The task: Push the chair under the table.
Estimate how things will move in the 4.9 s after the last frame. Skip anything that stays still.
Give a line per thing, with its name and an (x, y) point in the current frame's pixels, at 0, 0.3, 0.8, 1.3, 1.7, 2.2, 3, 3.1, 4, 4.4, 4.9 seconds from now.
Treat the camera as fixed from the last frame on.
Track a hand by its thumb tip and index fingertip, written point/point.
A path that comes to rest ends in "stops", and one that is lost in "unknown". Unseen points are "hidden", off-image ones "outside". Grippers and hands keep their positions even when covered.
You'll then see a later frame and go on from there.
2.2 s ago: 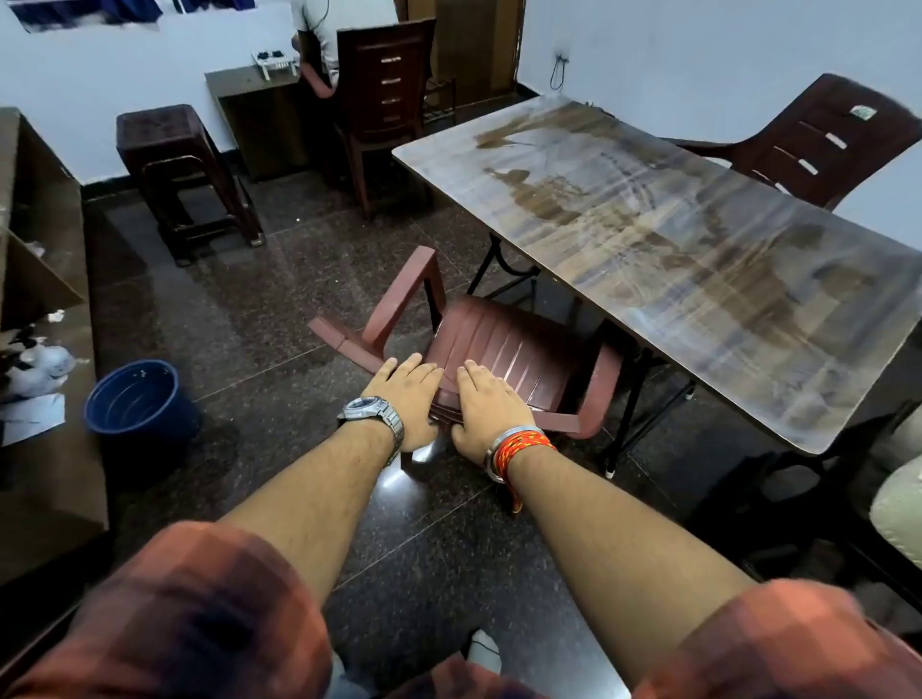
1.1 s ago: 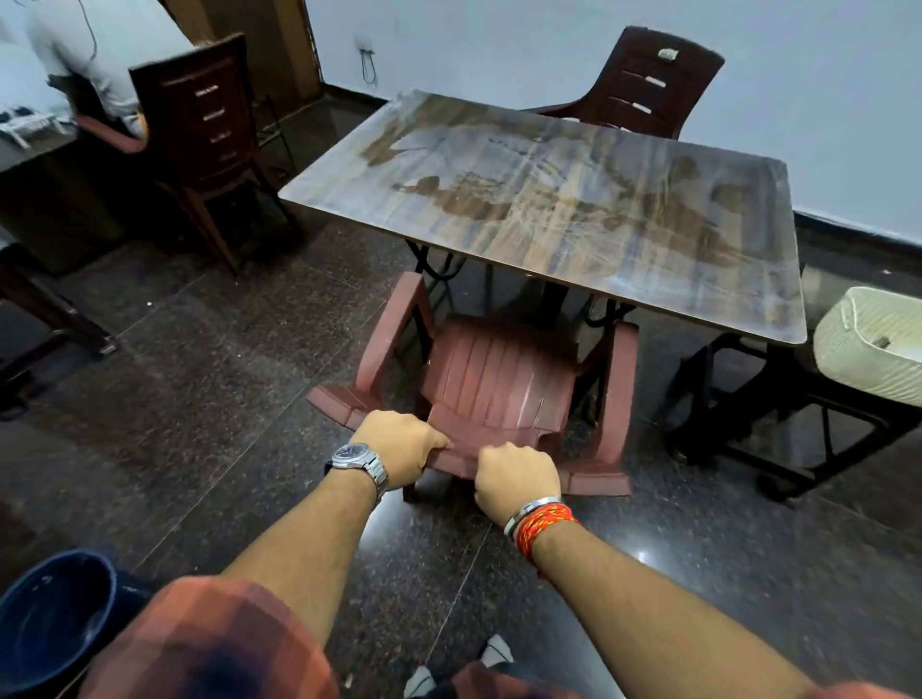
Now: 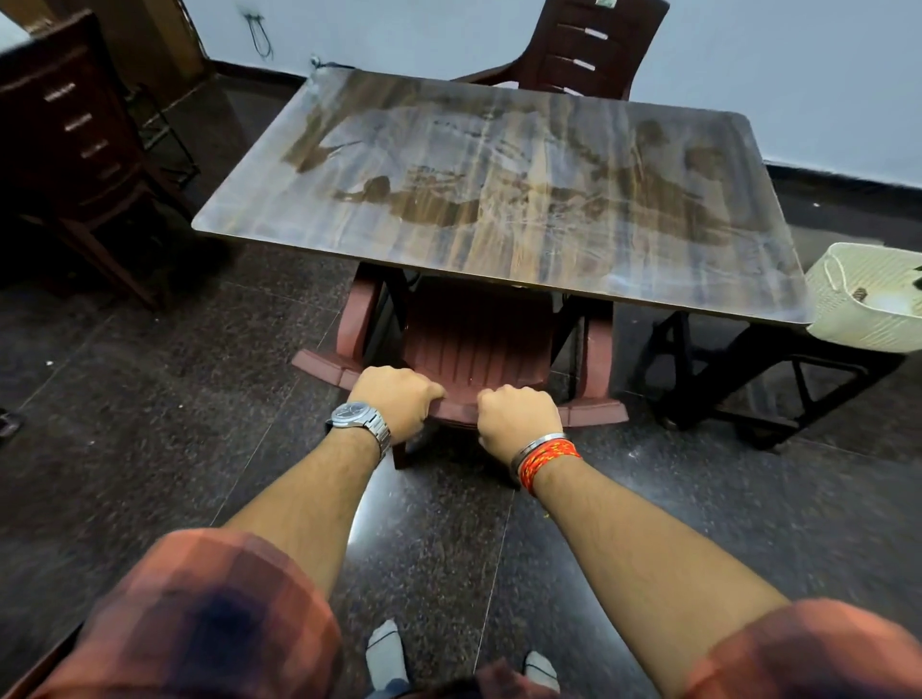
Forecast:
maroon plastic armchair: (473, 368) (471, 364) (509, 234) stops
left hand: (419, 406)/(442, 395) (415, 409)/(432, 398) (358, 377)/(333, 305) (185, 220)/(151, 168) (150, 125)/(133, 88) (144, 60)/(145, 34) outside outside outside outside outside
right hand: (487, 411)/(491, 401) (478, 418)/(487, 400) (382, 343)/(408, 298) (199, 217)/(219, 161) (173, 125)/(195, 85) (178, 72)/(204, 46) outside outside outside outside outside

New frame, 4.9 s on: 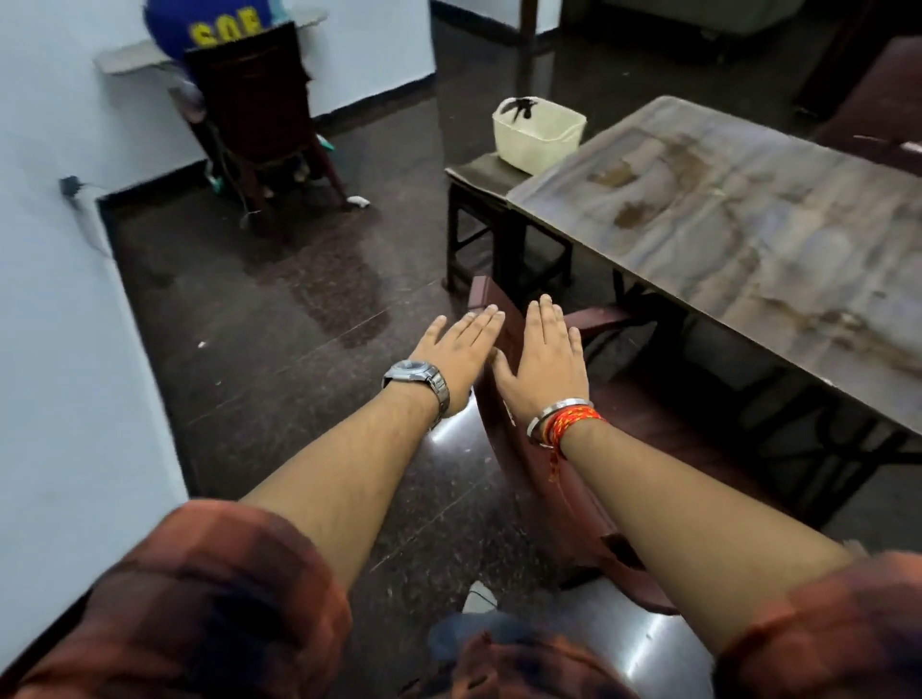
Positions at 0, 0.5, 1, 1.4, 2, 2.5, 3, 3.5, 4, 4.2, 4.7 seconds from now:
maroon plastic armchair with sticker: (591, 447) (591, 447) (571, 426) (543, 439) (562, 511) (576, 523) (621, 486) (683, 469) (708, 462) (704, 456) (718, 439)
left hand: (461, 374)/(494, 306) (478, 366)/(532, 321) (457, 364)/(469, 376) (429, 457)/(445, 447) (471, 546)/(486, 547) (478, 577)/(492, 572) (545, 525)/(563, 524) (613, 499)/(628, 494) (627, 489)/(654, 476) (615, 475)/(627, 470) (646, 461)/(655, 453)
right hand: (498, 352)/(537, 300) (483, 353)/(548, 335) (462, 443)/(484, 440) (454, 509)/(473, 500) (537, 635)/(540, 620) outside (632, 613)/(629, 594) (702, 583)/(698, 567) (714, 543)/(706, 539) (702, 533)/(694, 528) (722, 550)/(725, 541)

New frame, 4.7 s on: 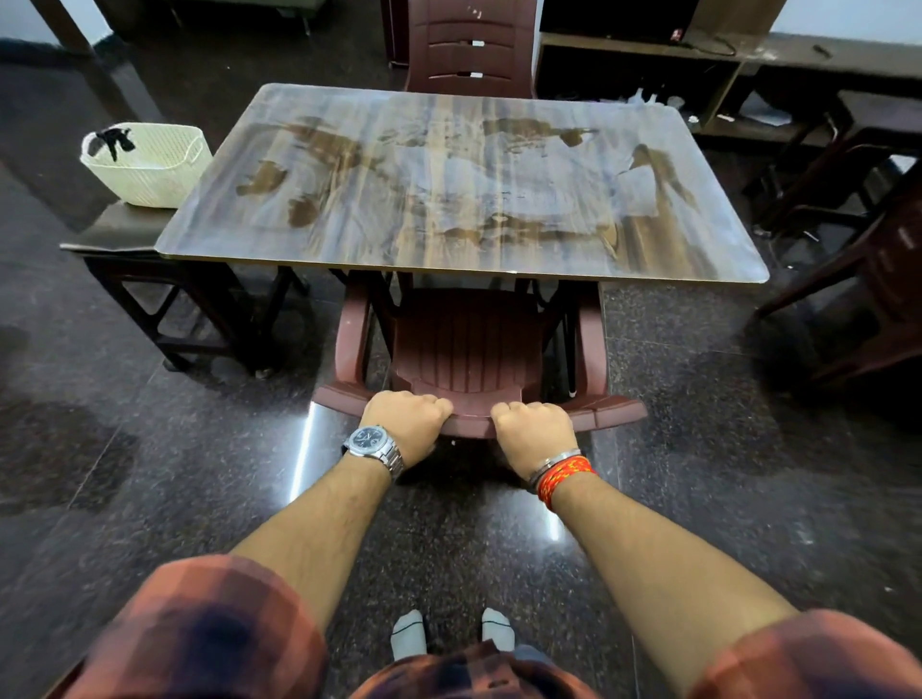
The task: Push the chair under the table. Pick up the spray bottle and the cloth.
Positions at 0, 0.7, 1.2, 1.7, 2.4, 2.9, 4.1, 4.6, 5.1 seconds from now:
maroon plastic armchair with sticker: (468, 369) (465, 365) (382, 364) stops
red and white checkered cloth: hidden hidden hidden hidden hidden (179, 177) (179, 177) (175, 179) (190, 192)
left hand: (433, 425)/(436, 412) (414, 416)/(423, 403) (443, 439)/(444, 378) (374, 320)/(336, 256) (95, 253)/(48, 199) (53, 191)/(15, 150) (80, 148)/(78, 124) (121, 134)/(139, 137) (125, 152)/(110, 131)
right hand: (517, 449)/(515, 442) (488, 407)/(486, 406) (443, 440)/(451, 366) (399, 340)/(411, 281) (115, 255)/(132, 200) (66, 185)/(77, 141) (102, 133)/(127, 120) (161, 167)/(183, 171) (172, 181)/(201, 187)

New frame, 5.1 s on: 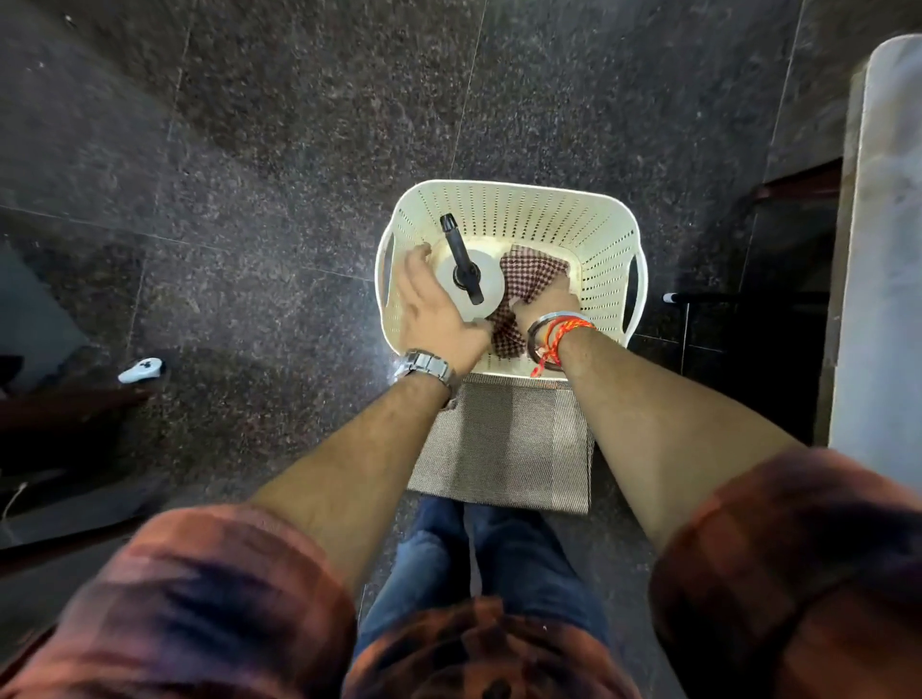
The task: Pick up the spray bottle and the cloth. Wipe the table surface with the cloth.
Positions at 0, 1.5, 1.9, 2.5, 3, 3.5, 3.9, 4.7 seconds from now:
white spray bottle with black nozzle: (468, 280) (747, 512) outside outside outside outside outside outside
red and white checkered cloth: (524, 293) outside outside outside outside outside outside outside
left hand: (477, 315)/(426, 246) outside/(898, 444) outside outside outside outside outside outside
right hand: (513, 299)/(556, 293) outside outside outside outside outside outside outside

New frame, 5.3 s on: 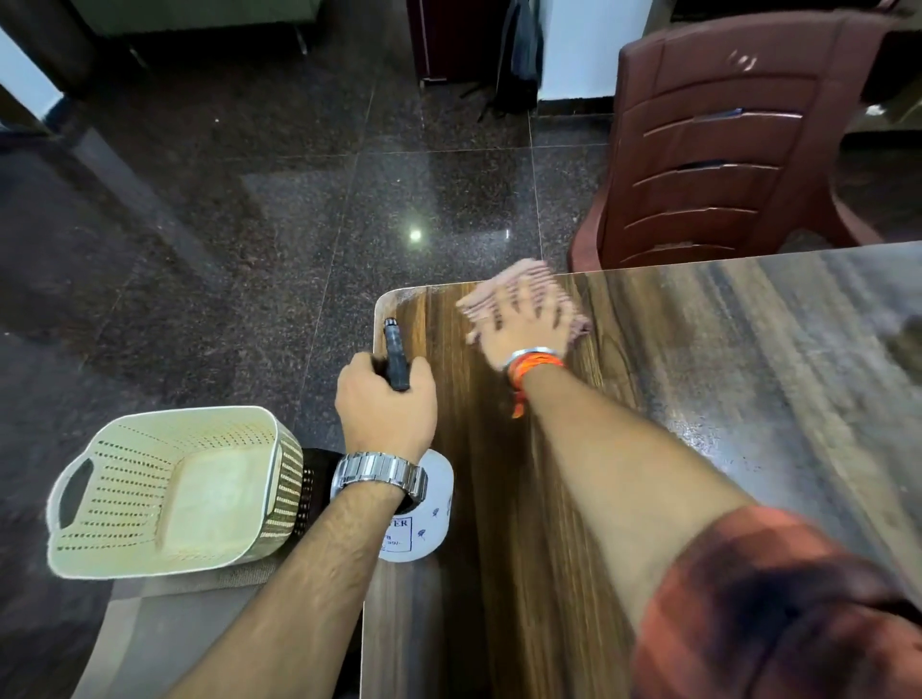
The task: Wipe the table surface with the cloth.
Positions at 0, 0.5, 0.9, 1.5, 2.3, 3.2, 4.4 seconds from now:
white spray bottle with black nozzle: (406, 476) (409, 495) (418, 606) outside outside outside outside
red and white checkered cloth: (523, 307) (477, 369) (697, 438) (706, 636) outside outside (427, 600)
left hand: (411, 355)/(400, 377) (416, 381)/(392, 399) (433, 470)/(411, 490) outside outside outside (322, 686)/(308, 694)
right hand: (490, 317)/(504, 288) (450, 402)/(440, 363) (641, 439)/(659, 405) (657, 642)/(675, 577) outside/(475, 694) outside (362, 639)/(379, 565)

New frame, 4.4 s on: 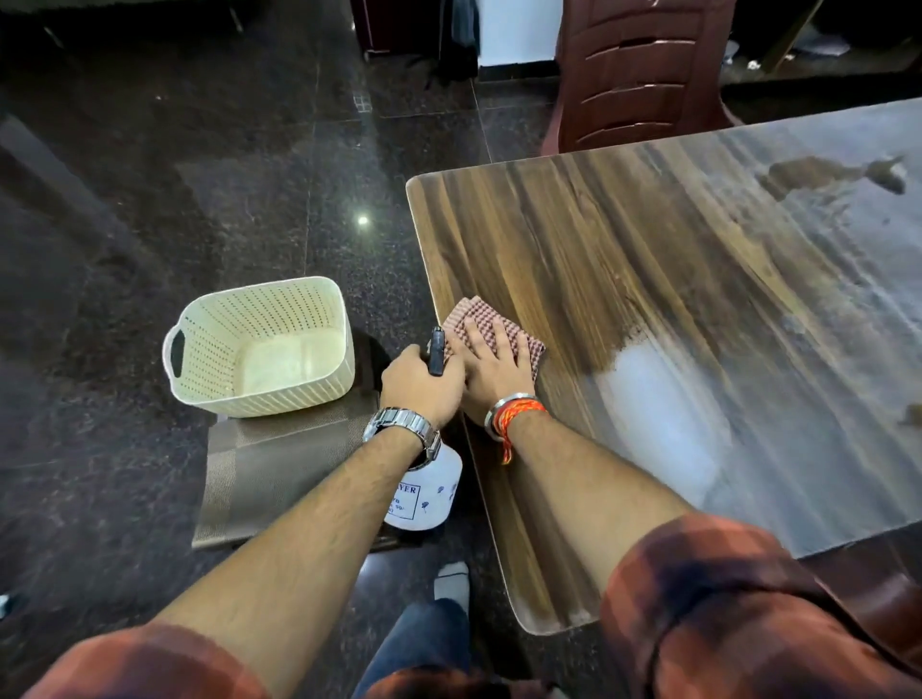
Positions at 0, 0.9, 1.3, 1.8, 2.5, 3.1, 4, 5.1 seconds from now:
white spray bottle with black nozzle: (422, 461) (573, 555) (629, 672) (703, 529) (737, 366) (725, 314) (755, 377) (921, 590)
red and white checkered cloth: (493, 342) (635, 533) (773, 501) (830, 439) (816, 342) (795, 274) (787, 357) outside
left hand: (452, 350)/(439, 369) (614, 428)/(595, 445) (671, 531)/(643, 545) (752, 416)/(736, 434) (793, 287)/(777, 300) (766, 233)/(746, 253) (803, 290)/(776, 308) outside/(918, 483)
right hand: (454, 369)/(454, 332) (594, 576)/(583, 523) (731, 505)/(739, 462) (791, 434)/(800, 402) (782, 345)/(787, 318) (762, 269)/(768, 253) (765, 385)/(745, 349) outside

